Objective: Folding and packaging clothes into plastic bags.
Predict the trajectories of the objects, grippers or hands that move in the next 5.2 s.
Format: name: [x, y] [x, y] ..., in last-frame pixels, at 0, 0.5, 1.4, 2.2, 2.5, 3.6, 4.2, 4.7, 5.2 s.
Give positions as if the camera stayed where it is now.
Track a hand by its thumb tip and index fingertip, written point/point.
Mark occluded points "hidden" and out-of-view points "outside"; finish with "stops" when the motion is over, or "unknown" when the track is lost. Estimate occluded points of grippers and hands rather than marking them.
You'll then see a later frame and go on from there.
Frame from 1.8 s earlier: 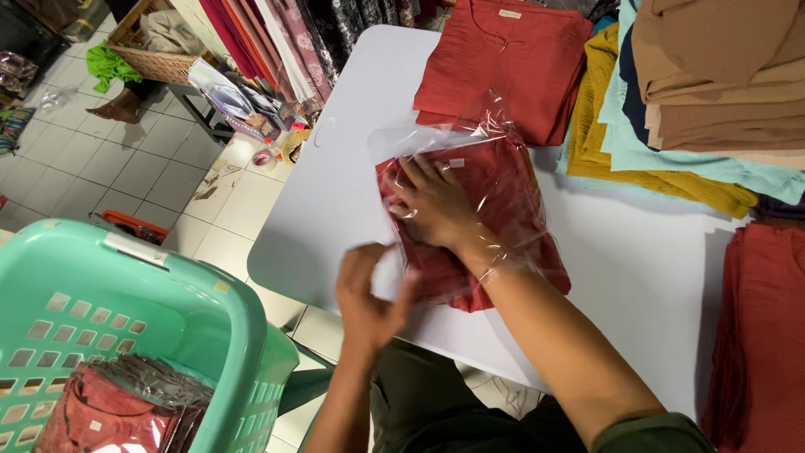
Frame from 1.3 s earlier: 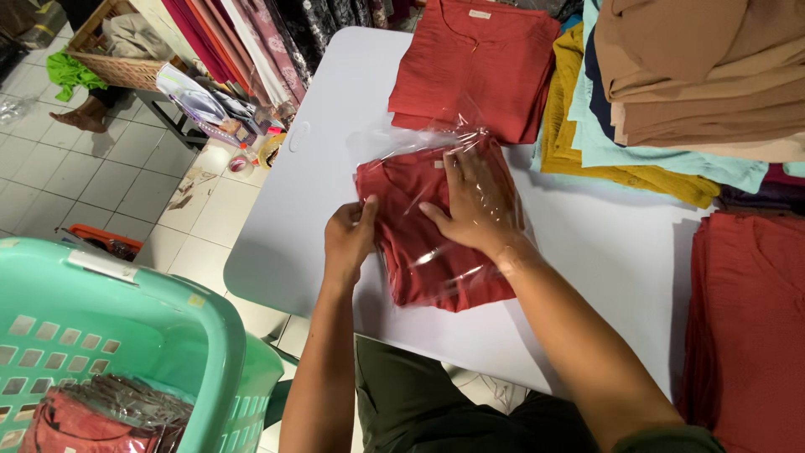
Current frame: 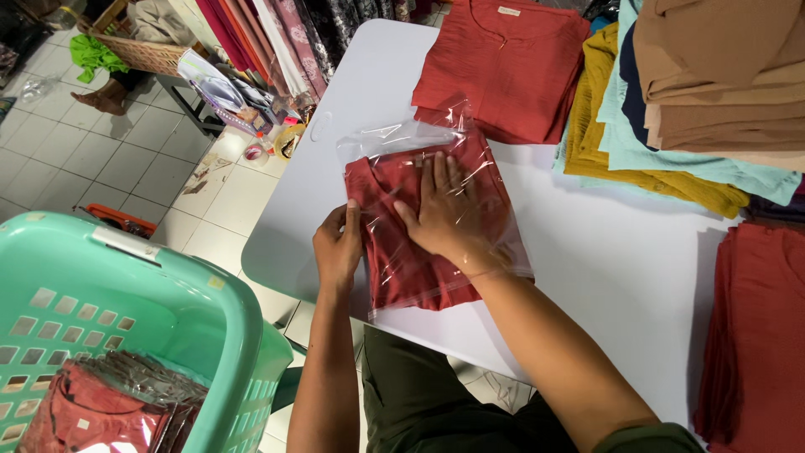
folded red shirt: [433, 224] [433, 215] [431, 211] [423, 222] [427, 221] [422, 205] [419, 197] [401, 235] [404, 221]
clear plastic bag: [433, 211] [429, 205] [424, 202] [419, 209] [423, 210] [420, 192] [416, 187] [400, 224] [400, 216]
left hand: [350, 200]/[357, 207] [341, 208]/[351, 212] [345, 214]/[344, 217] [378, 248]/[363, 241] [364, 254]/[343, 242] [470, 251]/[475, 230] [463, 231]/[472, 204] [451, 288]/[460, 258] [460, 256]/[483, 217]
right hand: [396, 208]/[428, 165] [376, 206]/[386, 160] [410, 315]/[391, 296] [482, 254]/[484, 267] [485, 218]/[503, 196] [500, 247]/[504, 217] [517, 228]/[512, 207] [496, 267]/[479, 240] [513, 254]/[502, 228]

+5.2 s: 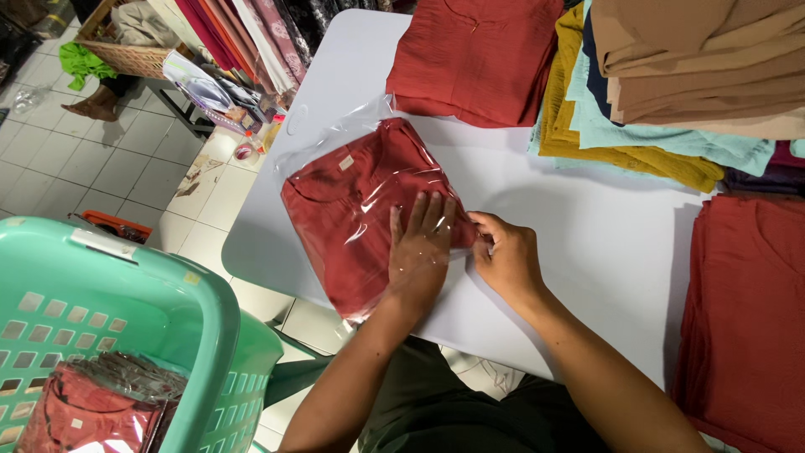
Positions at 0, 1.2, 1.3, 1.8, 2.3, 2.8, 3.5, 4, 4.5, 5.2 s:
folded red shirt: [374, 211] [376, 199] [375, 198] [372, 201] [369, 190] [359, 183] [363, 186] [361, 190] [358, 191] [323, 169]
clear plastic bag: [370, 206] [376, 199] [375, 198] [372, 201] [370, 195] [363, 192] [368, 197] [370, 202] [365, 203] [334, 180]
left hand: [433, 244]/[452, 204] [337, 303]/[333, 288] [339, 303]/[334, 285] [339, 298]/[337, 278] [350, 300]/[351, 289] [345, 300]/[340, 290] [301, 227]/[312, 239] [326, 233]/[318, 243] [261, 247]/[277, 249] [285, 234]/[300, 234]
right hand: [483, 240]/[470, 214] [394, 309]/[362, 293] [374, 301]/[347, 281] [385, 313]/[362, 253] [344, 266]/[321, 232] [331, 259]/[308, 218] [363, 292]/[330, 262] [399, 260]/[410, 188] [335, 246]/[339, 250] [331, 136]/[333, 138]

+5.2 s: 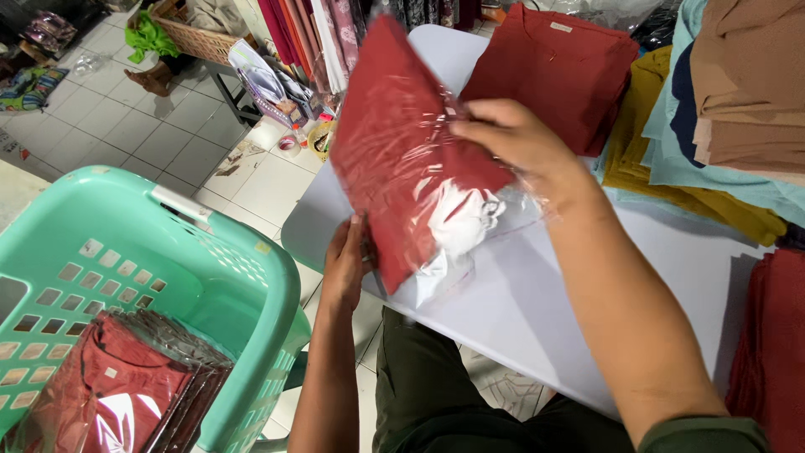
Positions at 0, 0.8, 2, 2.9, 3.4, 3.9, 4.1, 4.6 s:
folded red shirt: [413, 161] [427, 185] [430, 183] [428, 182] stops
clear plastic bag: [420, 174] [432, 197] [436, 194] [434, 194] stops
left hand: [358, 218]/[365, 221] [379, 220]/[354, 204] [388, 301]/[393, 308] [383, 295]/[388, 306] [382, 294]/[388, 304] stops
right hand: [442, 129]/[439, 132] [498, 205]/[505, 186] [408, 285]/[405, 283] [371, 230]/[367, 198] [347, 189]/[342, 163] [394, 302]/[392, 302] [388, 308]/[387, 308] [394, 311]/[396, 310]

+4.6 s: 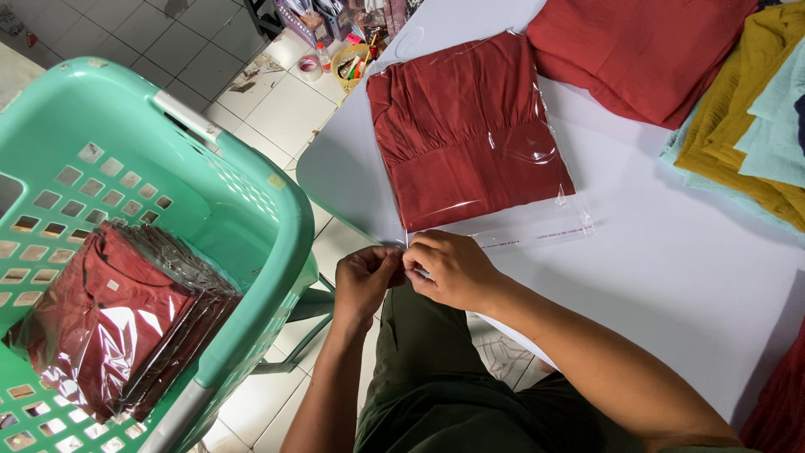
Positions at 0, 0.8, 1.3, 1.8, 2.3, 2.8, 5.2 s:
clear plastic bag: [470, 145] [472, 145] [478, 148] [477, 148] [482, 145] [475, 148] [454, 144]
right hand: [411, 270]/[414, 270] [420, 271]/[424, 273] [466, 264]/[475, 263] [531, 246]/[543, 254] [557, 224]/[565, 232] [601, 228]/[597, 233] outside

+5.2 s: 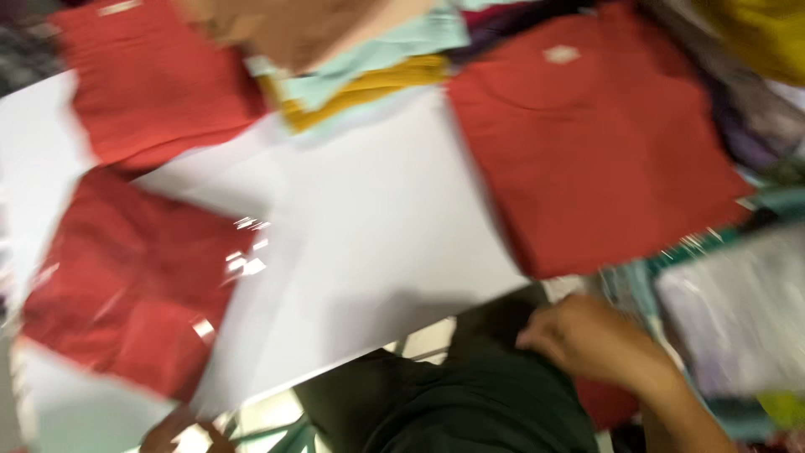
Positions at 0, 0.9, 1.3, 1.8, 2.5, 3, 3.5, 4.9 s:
folded red shirt: [136, 283] [127, 289] [130, 300] [123, 303] [152, 299] [148, 300] [147, 305] [162, 275]
clear plastic bag: [151, 289] [147, 293] [139, 301] [131, 305] [152, 299] [148, 300] [147, 305] [162, 275]
left hand: [199, 415]/[204, 406] [222, 432]/[196, 419] [159, 444]/[166, 441] [133, 446]/[142, 444] [146, 421]/[166, 421] [142, 426]/[138, 430] [133, 450]/outside [72, 366]/[100, 349]
right hand: [538, 334]/[539, 343] [283, 226]/[285, 242] [280, 249]/[286, 247] [268, 241]/[269, 238] [268, 247]/[273, 249] [267, 244]/[263, 239] [268, 241]/[263, 239] [178, 165]/[185, 193]

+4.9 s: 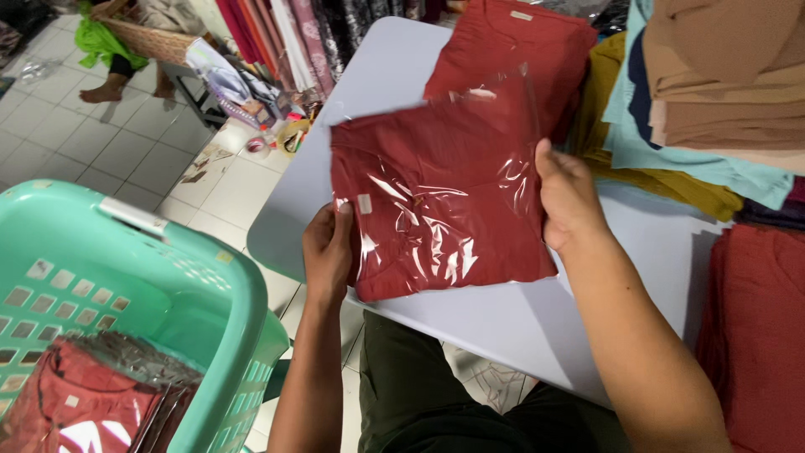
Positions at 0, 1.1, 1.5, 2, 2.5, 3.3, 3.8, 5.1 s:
folded red shirt: [443, 195] [456, 213] [456, 219] [437, 255] [429, 263] [81, 404] [27, 444] hidden
clear plastic bag: [443, 195] [456, 213] [456, 219] [437, 255] [429, 263] [81, 404] [27, 444] hidden
left hand: [342, 206]/[354, 207] [447, 171]/[436, 151] [447, 173]/[440, 150] [369, 250]/[332, 237] [378, 301]/[369, 317] outside outside [519, 233]/[519, 220]
right hand: [531, 139]/[512, 158] [450, 192]/[466, 153] [449, 192]/[470, 161] [471, 196]/[506, 187] [451, 205]/[477, 195] [101, 343]/[122, 300] [75, 404]/[25, 394] [553, 252]/[560, 233]

